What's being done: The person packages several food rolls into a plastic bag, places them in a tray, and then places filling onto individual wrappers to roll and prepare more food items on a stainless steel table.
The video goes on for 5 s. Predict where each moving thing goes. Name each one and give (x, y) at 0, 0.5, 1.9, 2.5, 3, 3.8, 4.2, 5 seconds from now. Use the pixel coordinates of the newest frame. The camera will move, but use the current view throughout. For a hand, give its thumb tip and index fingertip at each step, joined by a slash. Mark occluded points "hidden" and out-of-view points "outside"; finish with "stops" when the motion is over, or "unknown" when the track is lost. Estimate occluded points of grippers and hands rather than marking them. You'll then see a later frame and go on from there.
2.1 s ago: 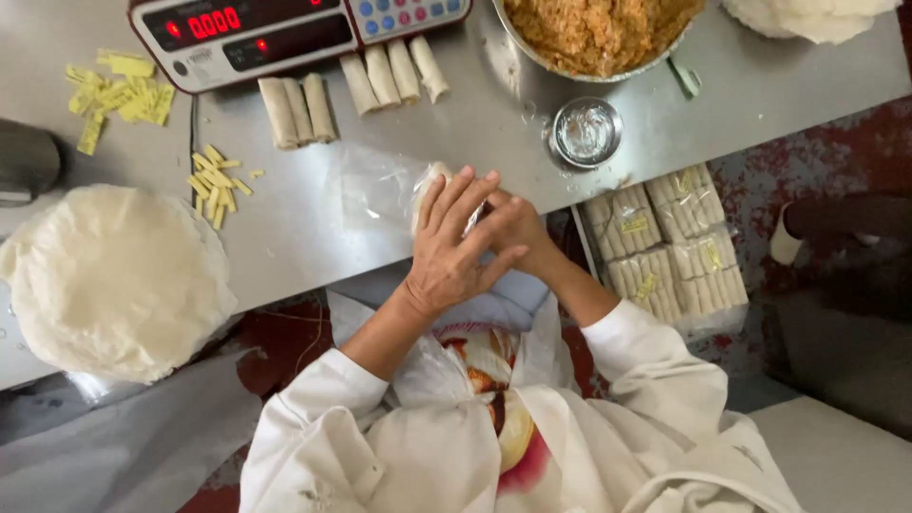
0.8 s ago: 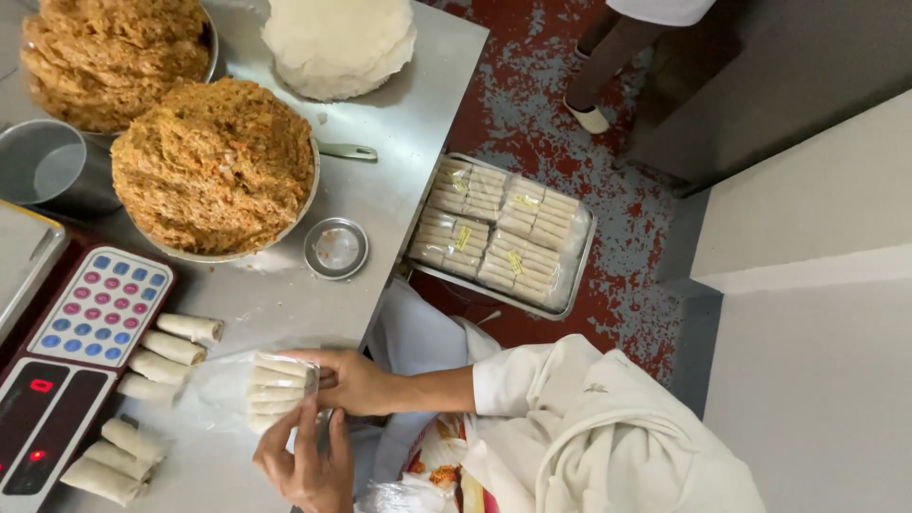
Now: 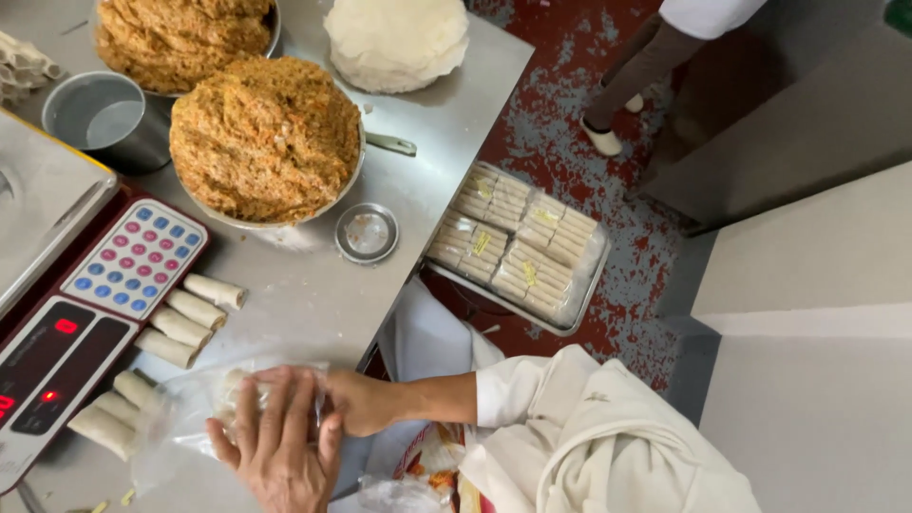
clear plastic bag: (207, 420) (271, 387) (269, 369) (262, 360) (291, 352) (274, 376) (277, 379) (327, 414)
bunch of five spring rolls: (245, 399) (254, 384) (271, 355) (252, 343) (267, 341) (267, 356) (255, 361) (284, 431)
left hand: (337, 417)/(306, 380) (313, 422)/(315, 426) (310, 415)/(310, 407) (287, 402)/(292, 393) (329, 414)/(330, 423) (309, 445)/(320, 426) (350, 429)/(356, 446) (233, 396)/(257, 395)
right hand: (299, 440)/(254, 377) (306, 417)/(265, 352) (283, 389)/(282, 309) (278, 369)/(281, 298) (298, 374)/(291, 305) (276, 388)/(283, 307) (265, 396)/(276, 314) (298, 470)/(241, 400)

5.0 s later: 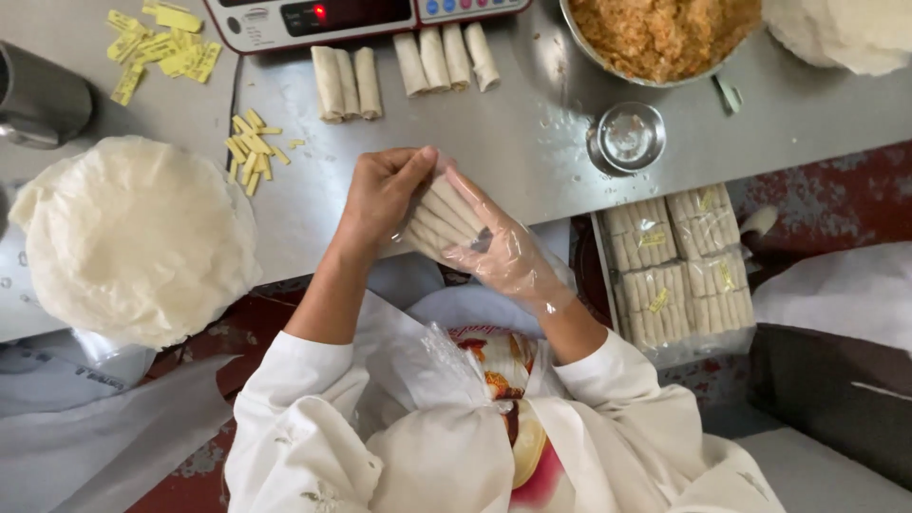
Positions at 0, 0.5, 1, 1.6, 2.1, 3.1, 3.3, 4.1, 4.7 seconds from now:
clear plastic bag: (482, 242) (461, 255) (430, 245) (295, 278) (380, 178) (458, 180) (431, 197) (425, 189) (370, 220)
bunch of five spring rolls: (443, 221) (414, 244) (382, 234) (240, 287) (324, 188) (414, 193) (390, 194) (387, 183) (361, 203)
pale spring roll: (328, 81) (328, 81) (328, 81) (318, 59) (588, 146) (458, 137) (411, 145) stops
pale spring roll: hidden hidden hidden (326, 93) (326, 93) (326, 93) (326, 93) (326, 93) (293, 90)
left hand: (434, 156)/(442, 173) (428, 167)/(435, 180) (422, 215)/(420, 199) (250, 275)/(258, 244) (317, 180)/(322, 157) (439, 144)/(446, 147) (411, 159)/(374, 108) (386, 162)/(391, 136) (296, 101)/(293, 83)
right hand: (433, 257)/(448, 166) (436, 286)/(429, 211) (435, 264)/(405, 187) (325, 80)/(335, 97) (604, 155)/(597, 149) (515, 198)/(504, 133) (496, 241)/(474, 186) (443, 217)/(440, 184) (368, 131)/(354, 115)

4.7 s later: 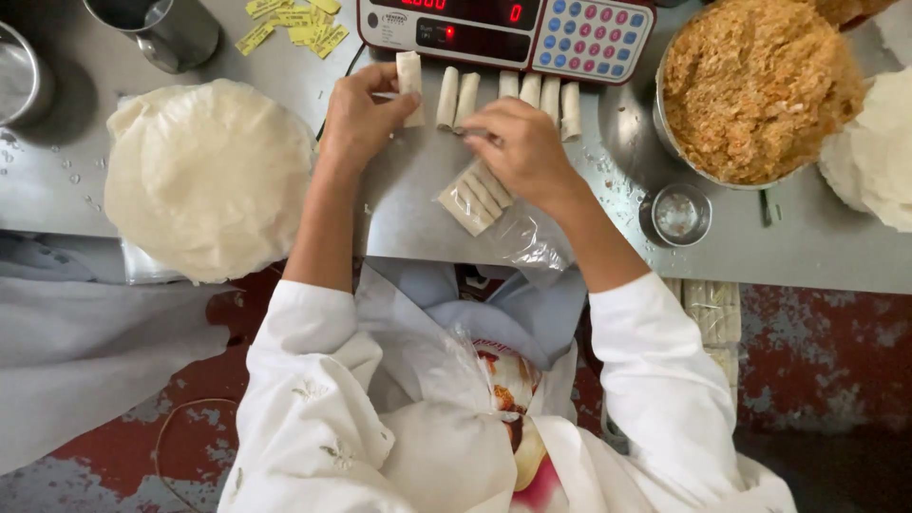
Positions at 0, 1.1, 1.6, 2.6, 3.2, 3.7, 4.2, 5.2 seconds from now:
pale spring roll: (410, 87) (438, 120) (399, 164) (440, 174) (472, 192) (465, 185) (444, 185) (463, 198)
pale spring roll: (447, 97) (463, 117) (414, 146) (453, 160) (489, 180) (483, 175) (461, 176) (480, 190)
pale spring roll: (467, 100) (467, 100) (460, 102) (459, 146) (497, 170) (490, 165) (470, 167) (489, 180)
pale spring roll: (570, 111) (570, 111) (570, 111) (571, 110) (508, 143) (504, 145) (486, 153) (507, 172)
pale spring roll: (550, 100) (550, 100) (550, 100) (550, 100) (550, 100) (550, 100) (550, 100) (528, 159)
left hand: (413, 98)/(415, 81) (467, 138)/(449, 103) (385, 94)/(379, 79) (446, 102)/(441, 83) (497, 129)/(488, 104) (490, 121)/(486, 92) (468, 123)/(462, 103) (509, 143)/(496, 102)
right hand: (466, 143)/(460, 126) (454, 147)/(466, 122) (442, 134)/(455, 108) (562, 89)/(587, 88) (520, 167)/(528, 149) (514, 169)/(512, 151) (557, 101)/(554, 103) (522, 183)/(535, 158)

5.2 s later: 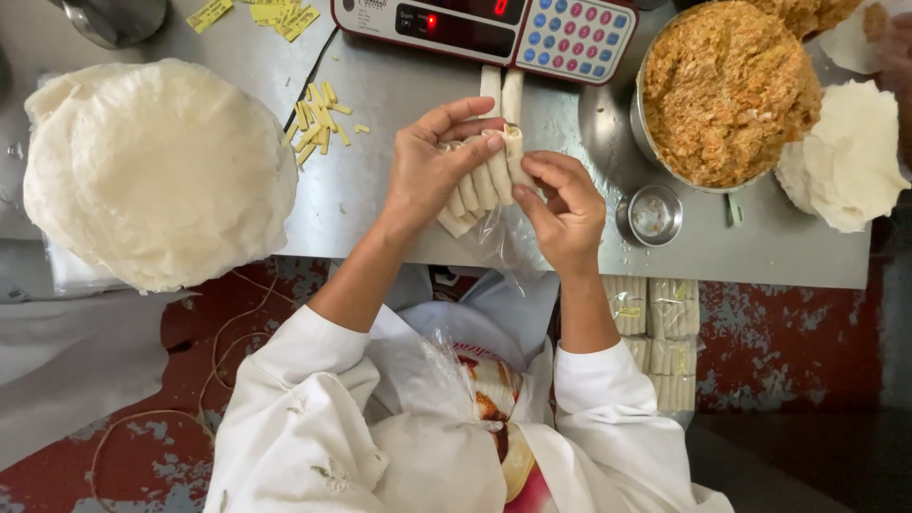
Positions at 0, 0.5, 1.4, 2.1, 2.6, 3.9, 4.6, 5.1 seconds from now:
clear plastic bag: (499, 235) (499, 235) (506, 192) (511, 219) (511, 219) (511, 219) (511, 219) (488, 210)
pale spring roll: (455, 200) (479, 192) (620, 298) (520, 365) hidden (531, 350) (489, 313) (474, 259)
pale spring roll: (469, 191) (496, 193) (632, 294) (522, 352) hidden (535, 340) (497, 302) (487, 256)
pale spring roll: (484, 182) (513, 197) (644, 292) (527, 341) hidden (540, 333) (499, 295) (499, 253)
pale spring roll: (500, 174) (530, 203) (655, 290) (533, 330) hidden (546, 326) (509, 289) (510, 250)
pale spring roll: (517, 160) (546, 198) (664, 287) (536, 319) hidden (551, 319) (518, 282) (521, 246)
left hand: (507, 144)/(492, 100) (557, 204)/(546, 135) (516, 223)/(517, 228) (601, 259)/(635, 189) (847, 395)/(805, 344) unknown
right hand: (516, 185)/(531, 160) (512, 236)/(559, 191) (633, 312)/(671, 281) (541, 366)/(535, 314) (542, 353)/(545, 323) (549, 355)/(547, 316) (497, 319)/(527, 272) (496, 285)/(526, 244)

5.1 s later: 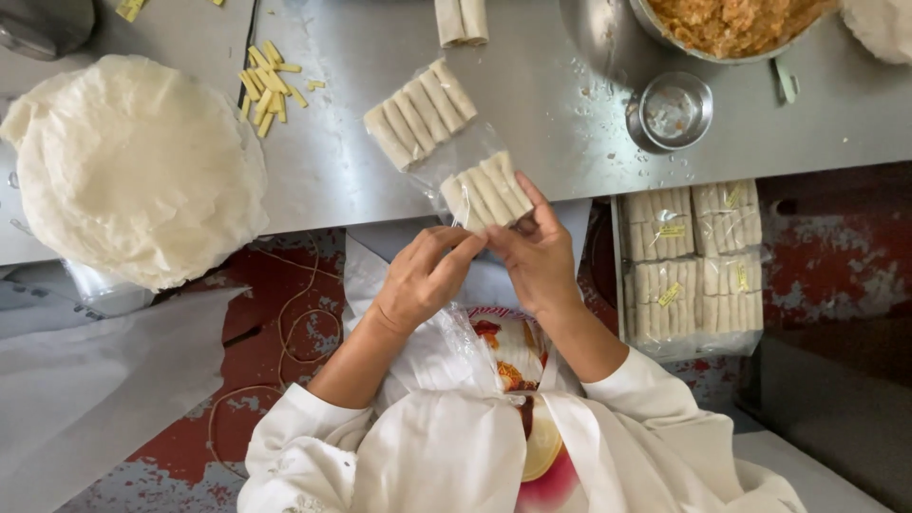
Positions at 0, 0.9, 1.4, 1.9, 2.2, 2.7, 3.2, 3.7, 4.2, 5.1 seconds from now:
clear plastic bag: (445, 147) (440, 150) (440, 150) (440, 150) (447, 143) (429, 134) (427, 137) (430, 135) (427, 136) (442, 134)
bunch of five spring rolls: (415, 118) (415, 118) (415, 118) (415, 118) (415, 118) (415, 118) (415, 118) (415, 118) (402, 108) (426, 98)
pale spring roll: (453, 90) (453, 90) (453, 90) (453, 90) (453, 90) (453, 90) (453, 90) (453, 90) (443, 86) (479, 88)
pale spring roll: (460, 205) (419, 176) stops
pale spring roll: (476, 200) (437, 173) stops
pale spring roll: (489, 194) (451, 165) stops
pale spring roll: (500, 188) (465, 158) stops
pale spring roll: (513, 181) (466, 154) (466, 154) hidden hidden hidden hidden hidden hidden hidden
pale spring roll: (449, 21) (449, 21) (462, 4) (529, 147) (653, 136) (536, 241) (498, 186) (499, 176) (476, 144) (488, 139)
left hand: (470, 240)/(487, 236) (433, 23)/(393, 51) (467, 25)/(462, 9) (526, 164)/(524, 120) (491, 198)/(478, 102) (484, 183)/(477, 130) (471, 184)/(488, 157) (510, 199)/(516, 200) (470, 205)/(463, 170) (433, 207)/(416, 169)
right hand: (488, 229)/(518, 178) (492, 251)/(490, 212) (558, 206)/(559, 179) (546, 155)/(549, 137) (649, 148)/(660, 134) (550, 247)/(554, 231) (518, 187)/(513, 195) (521, 201)/(519, 205) (491, 173)/(498, 181) (446, 202)/(477, 150)

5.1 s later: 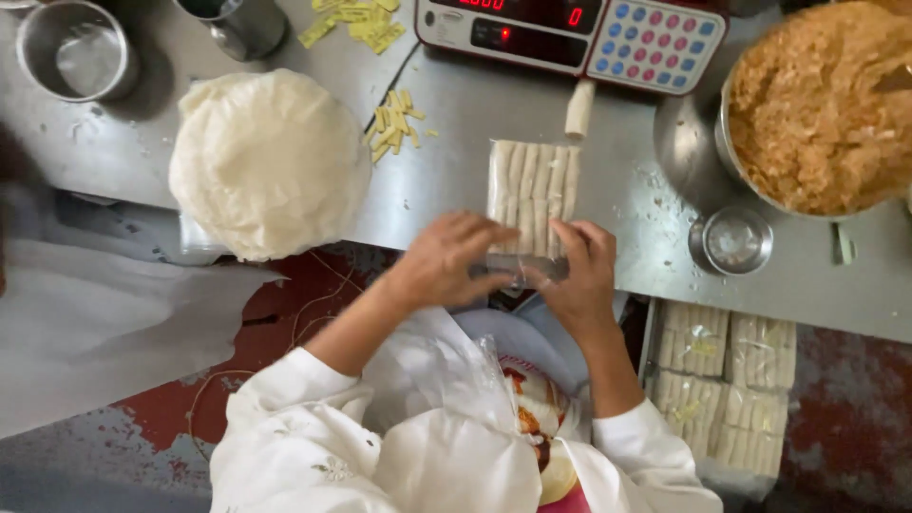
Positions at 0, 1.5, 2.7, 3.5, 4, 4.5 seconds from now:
clear plastic bag: (532, 202) (557, 208) (622, 283) outside outside outside
bunch of five spring rolls: (527, 171) (541, 174) (569, 282) hidden hidden hidden
left hand: (506, 261)/(502, 225) (544, 299)/(555, 282) (486, 212)/(480, 175) (470, 203)/(468, 182) (466, 203)/(466, 184) (462, 201)/(466, 191)
right hand: (516, 259)/(557, 224) (551, 313)/(553, 313) (657, 224)/(640, 216) outside unknown

